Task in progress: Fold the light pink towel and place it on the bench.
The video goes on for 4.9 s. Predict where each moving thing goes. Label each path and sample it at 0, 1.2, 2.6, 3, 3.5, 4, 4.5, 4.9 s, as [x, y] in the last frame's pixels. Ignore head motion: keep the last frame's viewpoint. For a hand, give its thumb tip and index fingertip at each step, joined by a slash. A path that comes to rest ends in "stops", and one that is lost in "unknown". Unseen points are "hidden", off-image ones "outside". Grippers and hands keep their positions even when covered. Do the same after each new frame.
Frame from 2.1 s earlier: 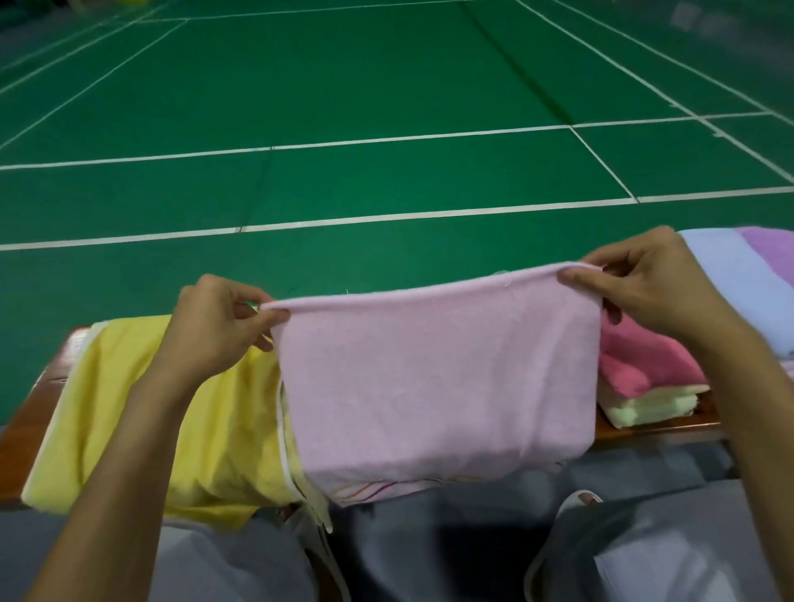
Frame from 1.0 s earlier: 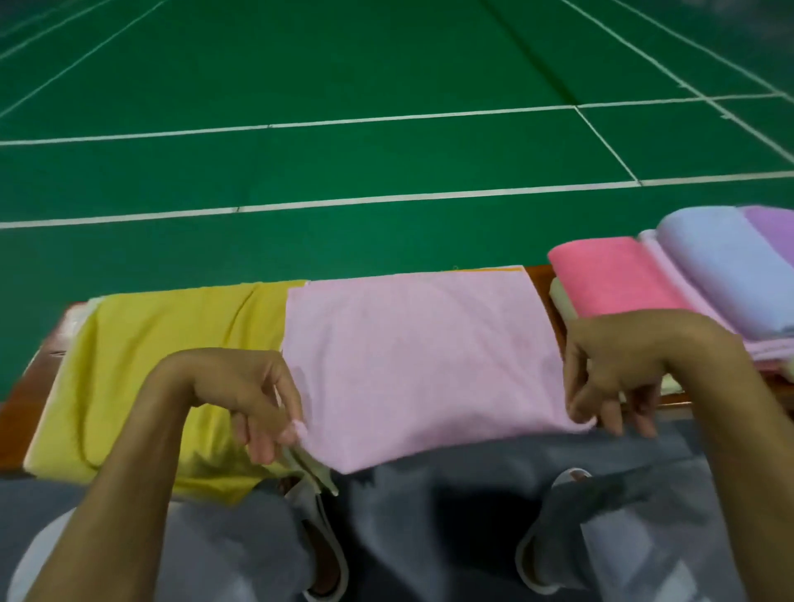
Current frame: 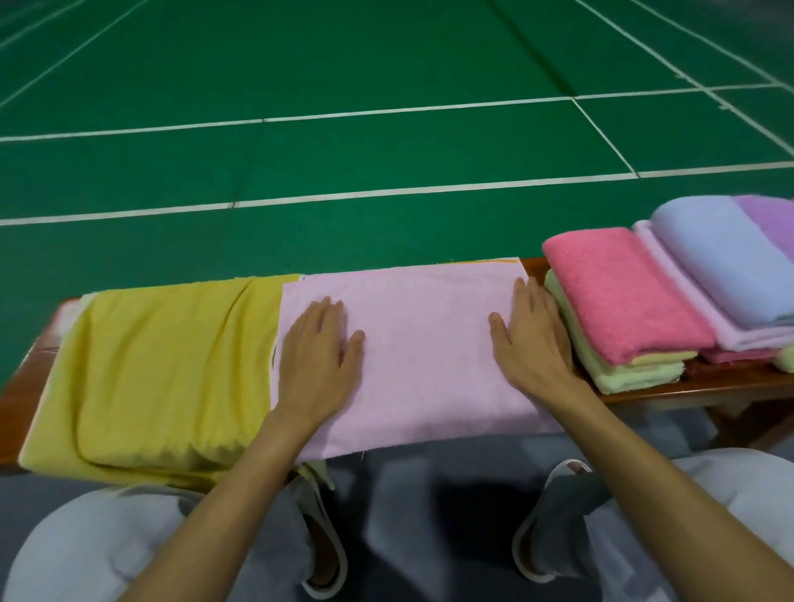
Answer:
light pink towel: [422, 354] [419, 360] [429, 338] [429, 338] [413, 337] [431, 339] [396, 338] [396, 336]
left hand: [356, 333]/[335, 307] [301, 332]/[307, 306] [407, 338]/[390, 296] [400, 340]/[380, 296] [392, 342]/[369, 296] [400, 276]/[408, 262] [374, 337]/[382, 296] [344, 289]/[319, 253]
right hand: [496, 313]/[523, 282] [529, 304]/[511, 254] [464, 325]/[470, 285] [500, 307]/[536, 281] [496, 288]/[518, 295] [484, 251]/[488, 200] [434, 263]/[437, 247] [420, 307]/[432, 270]

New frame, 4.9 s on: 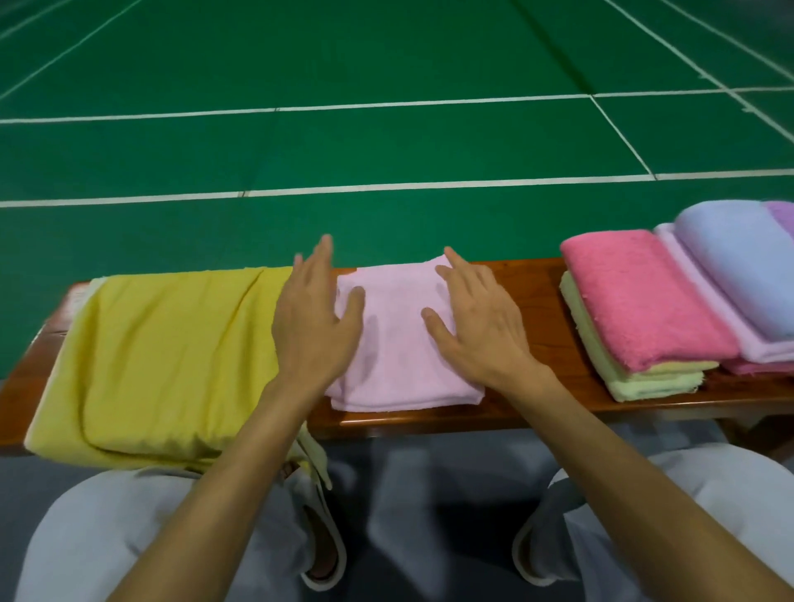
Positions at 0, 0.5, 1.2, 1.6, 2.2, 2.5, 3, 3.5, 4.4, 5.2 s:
light pink towel: [399, 335] [399, 335] [399, 335] [409, 355] [411, 326] [406, 331] [412, 329] [412, 329] [450, 308] outside
left hand: [354, 283]/[329, 246] [394, 327]/[383, 287] [410, 373]/[394, 307] [364, 415]/[394, 386] [361, 303]/[356, 325] [350, 300]/[323, 302] [421, 344]/[404, 297] [390, 331]/[372, 295] [413, 296]/[391, 320] outside
right hand: [430, 304]/[443, 267] [419, 328]/[425, 283] [441, 349]/[446, 289] [471, 424]/[452, 389] [452, 289]/[462, 306] [453, 285]/[480, 272] [408, 358]/[403, 303] [454, 328]/[446, 293] [474, 288]/[470, 280] outside

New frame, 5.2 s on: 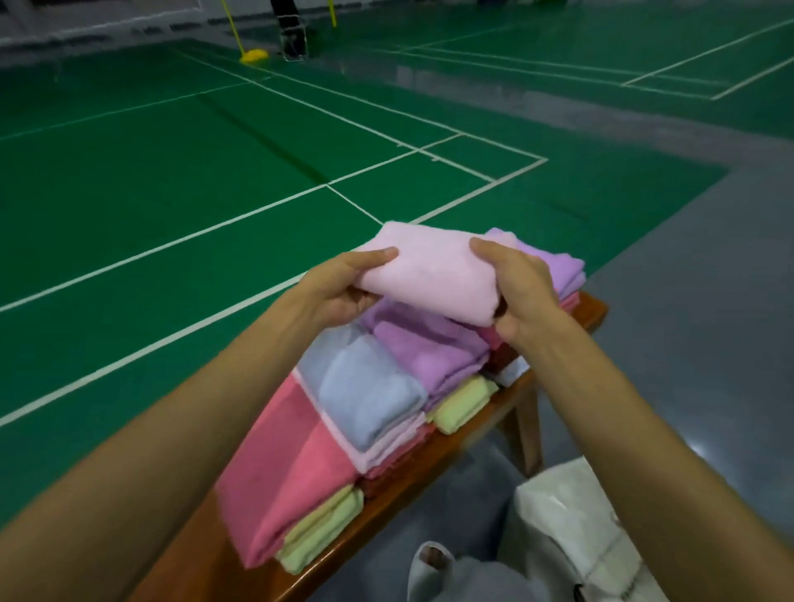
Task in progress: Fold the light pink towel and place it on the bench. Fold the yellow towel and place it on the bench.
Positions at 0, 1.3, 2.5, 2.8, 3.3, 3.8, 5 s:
light pink towel: [434, 271] [521, 257] hidden hidden hidden hidden hidden
left hand: [400, 261]/[394, 258] [516, 237]/[518, 213] outside outside outside unknown
right hand: [468, 247]/[476, 250] [521, 242]/[526, 218] outside outside outside outside [172, 583]/[183, 553]

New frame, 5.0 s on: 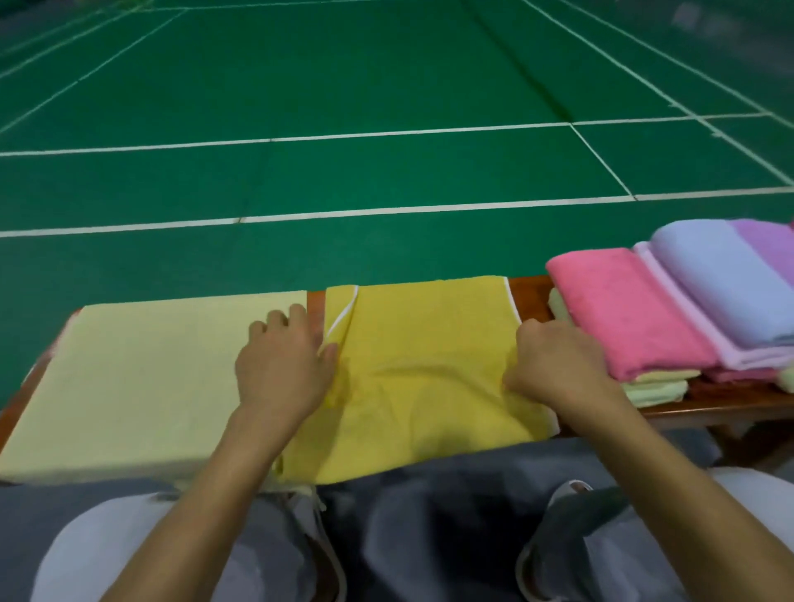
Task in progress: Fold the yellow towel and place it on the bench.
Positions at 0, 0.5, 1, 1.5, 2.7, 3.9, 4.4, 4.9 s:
yellow towel with white trim: [419, 375] [414, 377] [412, 375] [402, 354] [408, 344] [418, 372] [417, 372] [422, 361]
left hand: [331, 339]/[302, 324] [367, 346]/[344, 314] [321, 350]/[300, 355] [299, 290]/[293, 301] [266, 422]/[271, 388] [358, 350]/[335, 314] [321, 351]/[304, 359] [321, 330]/[306, 295]
right hand: [518, 360]/[525, 346] [472, 343]/[483, 308] [504, 336]/[517, 346] [507, 289]/[511, 244] [573, 368]/[564, 358] [483, 338]/[497, 300] [496, 343]/[515, 343] [507, 325]/[534, 267]

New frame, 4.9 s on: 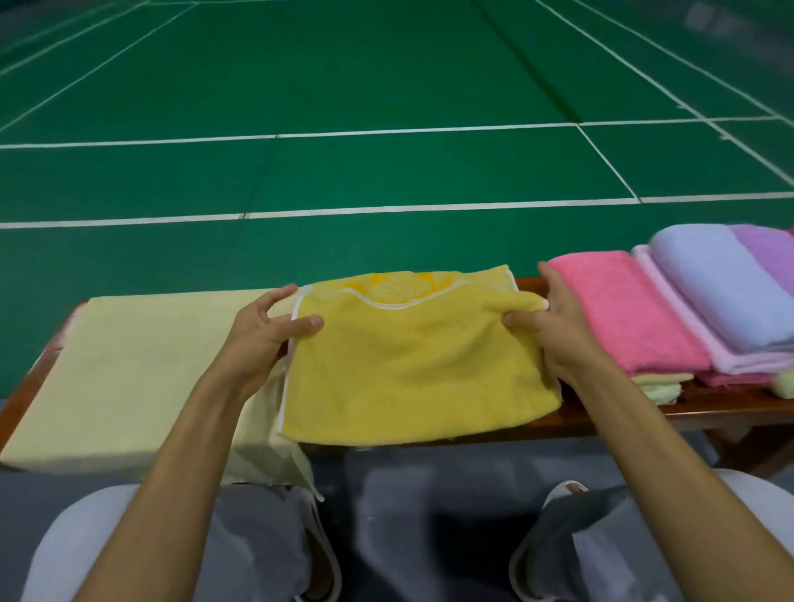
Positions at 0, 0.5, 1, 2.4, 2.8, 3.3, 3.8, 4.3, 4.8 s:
yellow towel with white trim: [419, 357] [422, 312] [417, 253] [424, 358] [418, 357] [431, 334] [389, 344] [381, 351] [388, 360]
left hand: [321, 324]/[308, 291] [282, 295]/[276, 277] [273, 263]/[263, 257] [367, 341]/[337, 301] [383, 358]/[366, 313] [461, 346]/[455, 317] [367, 319]/[390, 298] [329, 381]/[354, 339] [392, 350]/[386, 311]
right hand: [504, 323]/[532, 268] [556, 290]/[536, 262] [561, 249]/[553, 243] [487, 327]/[523, 290] [474, 331]/[524, 312] [509, 296]/[543, 212] [404, 276]/[428, 216] [424, 323]/[446, 277] [388, 359]/[393, 311]

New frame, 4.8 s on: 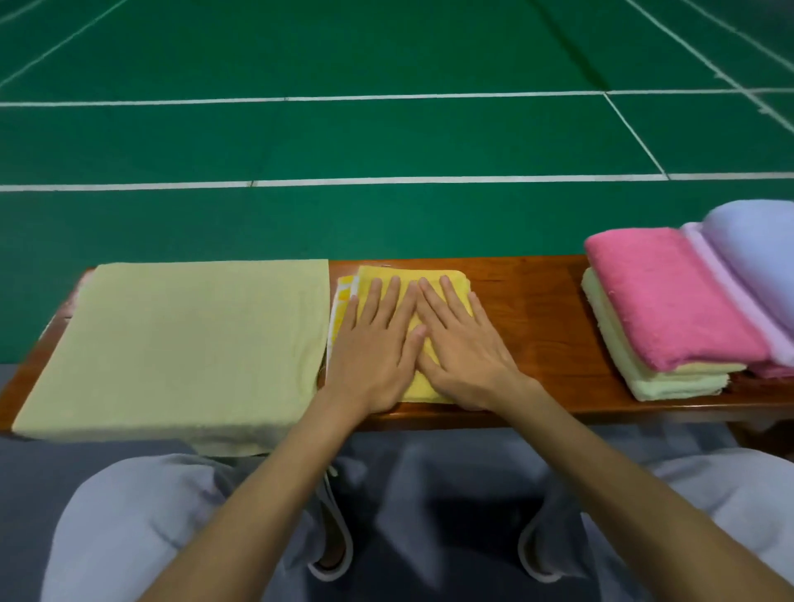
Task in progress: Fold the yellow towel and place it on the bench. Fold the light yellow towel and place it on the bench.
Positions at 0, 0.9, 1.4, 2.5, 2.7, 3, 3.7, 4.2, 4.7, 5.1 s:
yellow towel with white trim: [403, 333] [403, 333] [429, 329] [426, 338] [426, 338] [429, 340] [704, 241] [779, 281] stops
left hand: [418, 330]/[410, 288] [401, 434]/[413, 347] [380, 313]/[381, 327] [410, 319]/[400, 296] [404, 317]/[385, 300] [407, 328]/[368, 330] [675, 192]/[622, 189] [697, 218]/[671, 186] [717, 242]/[722, 211] [579, 267]/[576, 224]
right hand: [414, 339]/[418, 287] [463, 427]/[457, 343] [478, 307]/[484, 328] [439, 319]/[435, 294] [451, 314]/[456, 294] [454, 318]/[482, 305] [757, 247]/[756, 243] [732, 270]/[740, 241] [749, 241]/[732, 218] [626, 217]/[618, 184]

